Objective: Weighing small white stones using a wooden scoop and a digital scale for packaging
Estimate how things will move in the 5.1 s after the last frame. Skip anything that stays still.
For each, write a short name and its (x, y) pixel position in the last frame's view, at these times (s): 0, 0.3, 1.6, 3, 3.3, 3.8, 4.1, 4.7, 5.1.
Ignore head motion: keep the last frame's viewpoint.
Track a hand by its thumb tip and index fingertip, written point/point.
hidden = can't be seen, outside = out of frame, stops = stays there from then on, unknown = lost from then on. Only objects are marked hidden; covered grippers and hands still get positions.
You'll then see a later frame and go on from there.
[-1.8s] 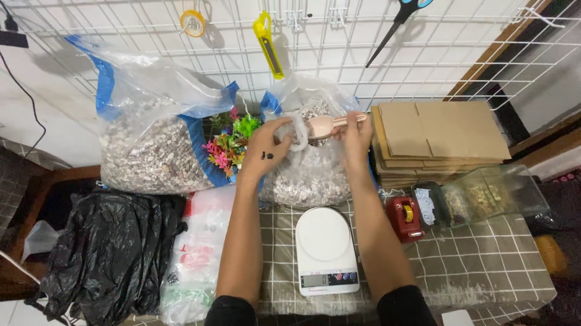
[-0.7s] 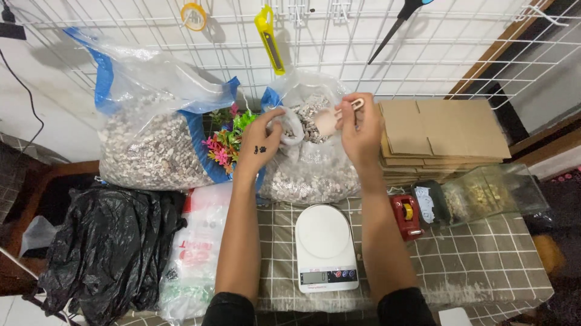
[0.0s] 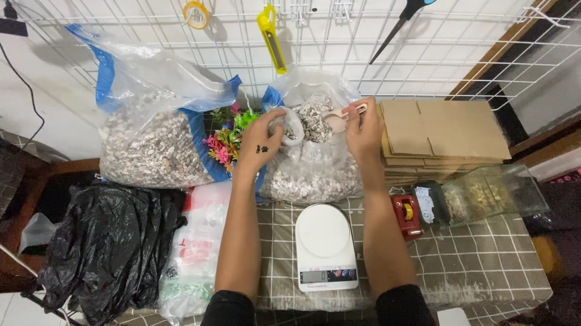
pale pinkish-beige scoop: (341, 116) (340, 121) (336, 107) (315, 117) (324, 116) (341, 109) (337, 120) (325, 125) (341, 112)
right hand: (353, 103)/(353, 107) (358, 107)/(357, 112) (367, 96)/(364, 95) (326, 116)/(331, 110) (340, 114)/(345, 104) (353, 105)/(363, 91) (349, 107)/(358, 102) (345, 117)/(348, 114) (366, 107)/(373, 103)

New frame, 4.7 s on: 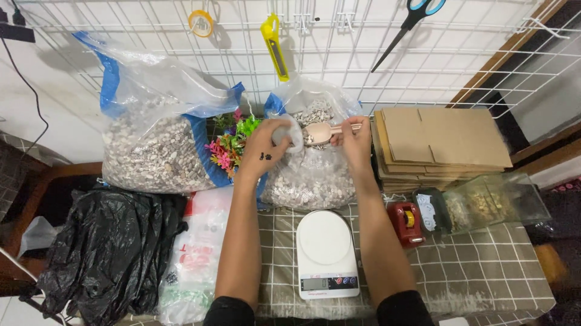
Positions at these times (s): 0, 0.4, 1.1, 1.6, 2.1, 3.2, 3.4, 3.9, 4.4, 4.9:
pale pinkish-beige scoop: (327, 132) (343, 119) (329, 115) (335, 130) (325, 129) (324, 119) (308, 126) (327, 124) (339, 117) (329, 131)
left hand: (285, 135)/(290, 125) (286, 130)/(296, 116) (282, 131)/(293, 115) (277, 132)/(287, 117) (278, 132)/(288, 118) (285, 127)/(294, 112) (283, 127)/(292, 112) (272, 131)/(283, 119) (263, 133)/(279, 129) (282, 140)/(288, 123)
right hand: (347, 124)/(350, 122) (368, 114)/(375, 110) (346, 111)/(350, 102) (351, 118)/(356, 117) (345, 123)/(350, 119) (345, 113)/(351, 104) (312, 125)/(311, 121) (341, 114)/(345, 108) (347, 115)/(346, 116) (348, 121)/(349, 120)

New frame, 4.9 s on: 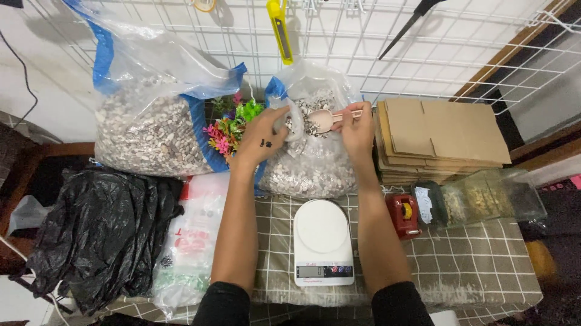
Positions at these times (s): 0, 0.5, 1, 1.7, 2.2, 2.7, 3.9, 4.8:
pale pinkish-beige scoop: (330, 119) (346, 108) (338, 104) (340, 108) (346, 106) (333, 119) (341, 102) (343, 117)
left hand: (282, 126)/(289, 109) (290, 119)/(303, 100) (292, 118)/(300, 98) (283, 116)/(292, 101) (280, 113)/(288, 105) (279, 112)/(285, 101) (287, 113)/(296, 96) (265, 117)/(280, 107)
right hand: (349, 109)/(351, 108) (369, 106)/(379, 100) (361, 98)/(370, 88) (356, 96)/(366, 83) (355, 99)/(355, 101) (345, 102)/(350, 101) (372, 92)/(377, 89) (362, 102)/(364, 100)

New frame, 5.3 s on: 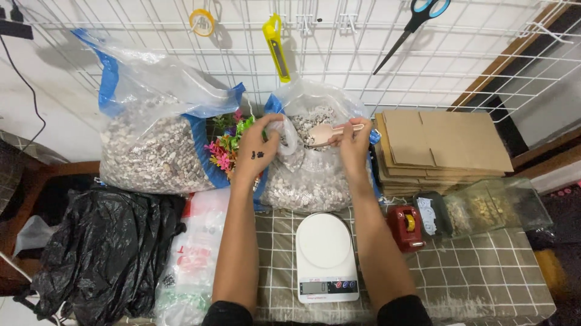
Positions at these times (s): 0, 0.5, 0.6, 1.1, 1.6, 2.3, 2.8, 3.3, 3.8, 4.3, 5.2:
pale pinkish-beige scoop: (330, 133) (347, 118) (344, 117) (344, 124) (377, 205) (356, 273) (366, 266) (388, 255) (380, 247) (379, 228) (361, 267)
small clear plastic bag of stones: (288, 144) (295, 142) (298, 142) (298, 142) (305, 148) (323, 251) (327, 252) (322, 249) (322, 249) (322, 249) (330, 251)
left hand: (270, 136)/(283, 122) (281, 132)/(292, 117) (284, 132)/(295, 116) (287, 130)/(295, 116) (300, 131)/(307, 128) (324, 218)/(330, 224) (330, 242)/(339, 233) (286, 245)/(285, 224) (292, 247)/(290, 223) (325, 252)/(294, 207) (327, 230)/(328, 226)
right hand: (351, 125)/(354, 121) (378, 110)/(385, 106) (374, 109)/(382, 103) (359, 121)/(378, 104) (406, 171)/(391, 168) (323, 257)/(330, 235) (343, 240)/(344, 233) (405, 254)/(396, 231) (369, 243)/(380, 225) (371, 246)/(385, 231) (385, 257)/(372, 262)

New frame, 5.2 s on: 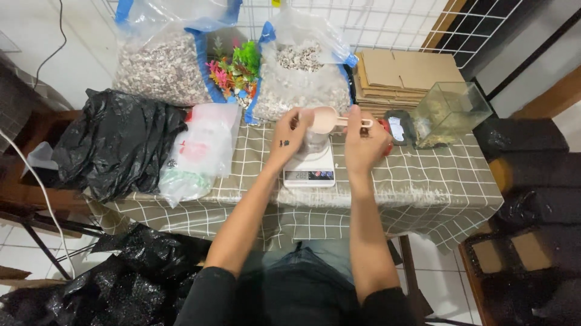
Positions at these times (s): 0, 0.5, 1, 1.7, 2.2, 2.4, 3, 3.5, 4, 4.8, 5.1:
pale pinkish-beige scoop: (334, 120) (332, 119) (338, 128) (337, 128) (350, 125) (351, 124) (330, 60) (369, 108) (347, 117) stops
small clear plastic bag of stones: (312, 136) (311, 129) (308, 132) (313, 131) (322, 128) (314, 131) (312, 130) (312, 130) (311, 130) (314, 128) (317, 122)
left hand: (310, 113)/(311, 116) (317, 106)/(317, 110) (295, 129)/(296, 118) (301, 135)/(305, 117) (316, 135)/(338, 122) (314, 122)/(312, 121) (288, 98)/(293, 103) (286, 97)/(293, 100) (303, 117)/(307, 110) (318, 140)/(317, 109) (319, 130)/(323, 103)
right hand: (353, 107)/(343, 116) (343, 104)/(343, 117) (362, 114)/(347, 122) (365, 116)/(346, 124) (381, 115)/(360, 122) (385, 115)/(365, 121) (331, 56)/(334, 55) (410, 102)/(383, 104) (380, 99)/(355, 109) (363, 97)/(342, 109) (368, 100)/(348, 111)

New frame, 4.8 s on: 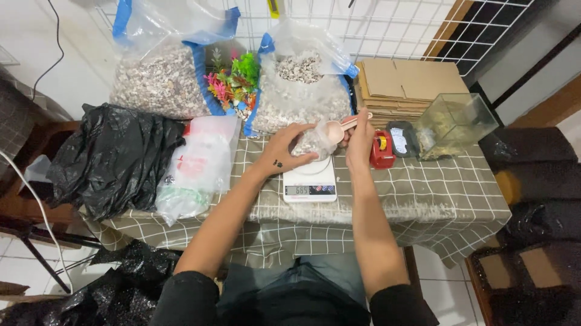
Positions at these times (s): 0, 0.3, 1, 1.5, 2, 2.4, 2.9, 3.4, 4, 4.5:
pale pinkish-beige scoop: (341, 129) (345, 129) (332, 69) (350, 116) (339, 123) (339, 126) (337, 127) (347, 108) (352, 98) (341, 120)
left hand: (318, 155)/(317, 123) (319, 145)/(323, 118) (313, 127)/(313, 124) (309, 124)/(310, 126) (318, 157)/(315, 122) (320, 162)/(313, 126) (323, 156)/(311, 129) (305, 126)/(305, 122) (288, 111)/(290, 110) (308, 145)/(306, 121)
right hand: (364, 109)/(343, 121) (370, 113)/(349, 123) (344, 68)/(339, 67) (387, 95)/(363, 105) (368, 98)/(345, 114) (364, 100)/(346, 117) (359, 104)/(341, 118) (382, 95)/(364, 102) (387, 90)/(374, 93) (361, 89)/(346, 109)

